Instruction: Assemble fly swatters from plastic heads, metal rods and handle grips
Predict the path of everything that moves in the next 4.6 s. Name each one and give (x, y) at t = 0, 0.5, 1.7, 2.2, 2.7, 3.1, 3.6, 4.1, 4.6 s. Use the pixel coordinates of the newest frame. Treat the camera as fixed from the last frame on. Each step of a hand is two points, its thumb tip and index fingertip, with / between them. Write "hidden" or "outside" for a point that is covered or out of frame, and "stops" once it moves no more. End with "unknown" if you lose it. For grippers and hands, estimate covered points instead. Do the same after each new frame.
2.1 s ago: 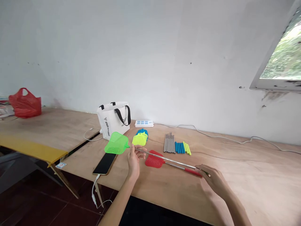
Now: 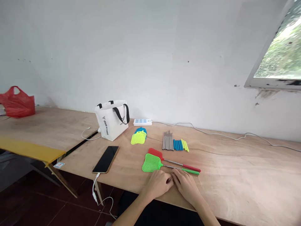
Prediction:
green fly swatter: (168, 167) (168, 167) (168, 167) (168, 167) (169, 167) (183, 156) (213, 163) stops
red fly swatter: (172, 162) (172, 162) (172, 162) (172, 162) (173, 164) (187, 155) (217, 164) (218, 164) (220, 166)
right hand: (174, 174)/(172, 179) (174, 174)/(173, 180) (174, 174)/(171, 178) (175, 173)/(172, 176) (180, 172)/(173, 169) (197, 166)/(188, 162) (217, 170)/(215, 169) (217, 168)/(216, 162) (191, 170)/(188, 165)

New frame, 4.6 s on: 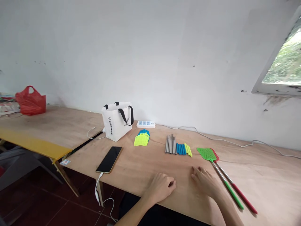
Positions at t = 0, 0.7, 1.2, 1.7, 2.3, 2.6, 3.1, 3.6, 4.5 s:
yellow swatter head: (141, 141) (141, 139) (144, 147) (143, 149) (137, 162) (138, 159) (133, 159) stops
metal rod: hidden hidden hidden hidden hidden hidden hidden (164, 151) (166, 173)
metal rod: hidden hidden hidden hidden hidden hidden hidden (165, 151) (168, 173)
yellow handle grip: hidden hidden hidden hidden hidden (190, 150) (191, 149) (191, 151) (194, 163)
yellow handle grip: hidden hidden hidden hidden hidden (192, 150) (193, 149) (193, 151) (197, 164)
left hand: (173, 183)/(171, 191) (154, 152)/(152, 144) (152, 155)/(151, 148) (149, 155)/(148, 146) (142, 171)/(148, 161) (146, 166)/(150, 160) (160, 161)/(165, 153) (168, 169)/(168, 160) (166, 176)/(176, 175)
right hand: (193, 175)/(191, 170) (181, 164)/(181, 165) (182, 165)/(182, 166) (182, 166)/(181, 166) (190, 158)/(190, 154) (193, 159)/(191, 155) (194, 156)/(194, 157) (196, 157)/(195, 157) (195, 172)/(191, 165)

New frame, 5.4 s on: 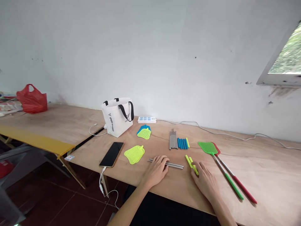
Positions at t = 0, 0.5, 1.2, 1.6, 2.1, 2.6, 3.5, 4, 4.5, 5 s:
metal rod: (167, 163) (168, 161) (165, 165) (166, 164) (167, 167) stops
yellow handle grip: (189, 161) (189, 163) (187, 164) (187, 164) (185, 166) (185, 166) (178, 170) (173, 159) (175, 162) (177, 164)
yellow handle grip: (193, 165) (195, 163) (193, 161) (193, 161) (193, 161) (193, 161) (193, 161) (195, 164) (188, 167) (183, 170)
left hand: (167, 167)/(171, 163) (170, 167)/(170, 164) (169, 167)/(165, 165) (169, 166)/(168, 165) (170, 165)/(170, 166) (170, 165)/(171, 165) (172, 171)/(176, 166) (164, 162)/(171, 162) (170, 167)/(170, 168) (173, 172)/(173, 171)
right hand: (194, 169)/(192, 166) (195, 169)/(193, 166) (194, 168)/(191, 166) (194, 167)/(191, 165) (194, 169)/(189, 164) (194, 168)/(189, 166) (187, 174)/(179, 169) (196, 166)/(194, 162) (193, 169)/(189, 167) (189, 171)/(186, 172)

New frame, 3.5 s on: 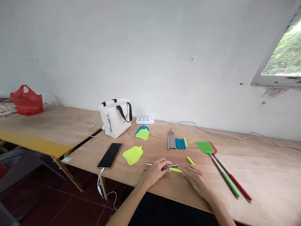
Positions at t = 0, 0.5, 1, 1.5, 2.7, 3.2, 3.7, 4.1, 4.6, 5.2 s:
metal rod: (163, 167) (160, 163) (163, 164) (164, 166) (163, 166) (165, 165) (168, 161) (170, 159) stops
metal rod: (169, 166) (169, 166) (163, 167) (163, 169) (164, 169) (164, 169) (169, 169) (171, 164) stops
yellow handle grip: (176, 170) (172, 159) (173, 162) (176, 164) (176, 167) (178, 164) (180, 164) (183, 162) stops
yellow handle grip: (191, 161) (192, 163) (186, 167) (181, 170) (178, 171) (178, 171) (180, 169) (183, 166) stops
left hand: (171, 171)/(174, 166) (163, 162)/(169, 162) (168, 167)/(168, 168) (171, 172)/(171, 171) (171, 171)/(169, 170) (166, 167)/(172, 168) (168, 166)/(169, 165) (161, 163)/(166, 162) stops
right hand: (185, 174)/(177, 168) (194, 166)/(192, 161) (191, 168)/(187, 167) (187, 170)/(184, 172) (183, 173)/(180, 173) (182, 173)/(179, 171) (185, 169)/(182, 169) (189, 168)/(185, 165) stops

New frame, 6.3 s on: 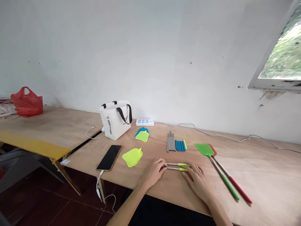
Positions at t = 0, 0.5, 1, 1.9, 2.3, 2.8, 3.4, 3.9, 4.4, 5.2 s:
yellow swatter head: (132, 157) (134, 156) (141, 149) (151, 153) (152, 153) (154, 155) (163, 160) (153, 170) (155, 172) (155, 172)
yellow swatter head: (132, 158) (132, 158) (132, 158) (132, 158) (132, 158) (132, 158) (132, 158) (137, 156) (136, 157) (148, 146)
metal rod: (171, 164) (169, 165) (171, 165) (171, 165) (171, 165) (171, 165) (171, 165) (171, 165) (170, 166) (171, 174)
metal rod: (172, 168) (169, 170) (171, 169) (174, 161) (174, 161) (176, 167) (183, 170) (174, 172) stops
yellow handle grip: (184, 164) (185, 166) (190, 167) (190, 167) (190, 167) (190, 167) (190, 167) (190, 167) (190, 168) (192, 172)
yellow handle grip: (185, 170) (185, 172) (196, 177) (200, 176) (200, 179) (205, 180) (208, 181) (196, 173) (201, 175) (201, 175)
left hand: (166, 169)/(168, 169) (135, 158)/(132, 150) (141, 148)/(140, 140) (150, 147)/(149, 144) (152, 147)/(150, 145) (154, 150)/(152, 146) (162, 157)/(160, 151) (144, 149)/(144, 151) (135, 160)/(131, 147) (149, 147)/(147, 143)
right hand: (184, 173)/(181, 168) (182, 174)/(178, 169) (174, 171)/(171, 174) (179, 170)/(172, 160) (178, 170)/(171, 161) (177, 170)/(170, 164) (178, 170)/(173, 168) (171, 175)/(164, 172) (176, 169)/(173, 165) (174, 173)/(173, 176)

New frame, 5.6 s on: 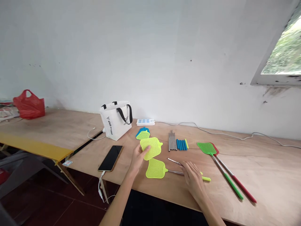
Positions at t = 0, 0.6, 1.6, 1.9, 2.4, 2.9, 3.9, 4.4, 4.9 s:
yellow swatter head: (156, 169) (156, 169) (156, 169) (156, 169) (156, 169) (161, 160) (157, 155) (149, 155) (150, 154)
yellow swatter head: (151, 148) (156, 152) (161, 156) (164, 158) (165, 158) (164, 206) (156, 193) (146, 163) (149, 163)
metal rod: (179, 163) (179, 161) (186, 168) (188, 170) (189, 170) (182, 187) (180, 180) (172, 166) (173, 166)
metal rod: (178, 173) (178, 173) (178, 173) (178, 173) (178, 173) (178, 164) (177, 159) (172, 160) (170, 159)
yellow handle grip: (199, 172) hidden (217, 184) (215, 182) (216, 181) (209, 177) (200, 169) (185, 168) (192, 170)
yellow handle grip: (204, 178) (204, 178) (204, 178) (204, 178) (204, 172) (204, 168) (198, 164) (186, 162) (186, 162)
left hand: (151, 146)/(150, 142) (155, 149)/(153, 144) (161, 153)/(159, 147) (164, 155)/(162, 150) (166, 158)/(163, 150) (158, 160)/(157, 149) (178, 188)/(177, 174) (163, 164)/(167, 163) (171, 170)/(167, 177)
right hand: (183, 167)/(178, 167) (184, 167)/(178, 156) (182, 169)/(178, 166) (182, 169)/(176, 165) (182, 168)/(176, 165) (182, 171)/(178, 166) (186, 167)/(184, 164) (180, 171)/(177, 164) (179, 174)/(178, 177)

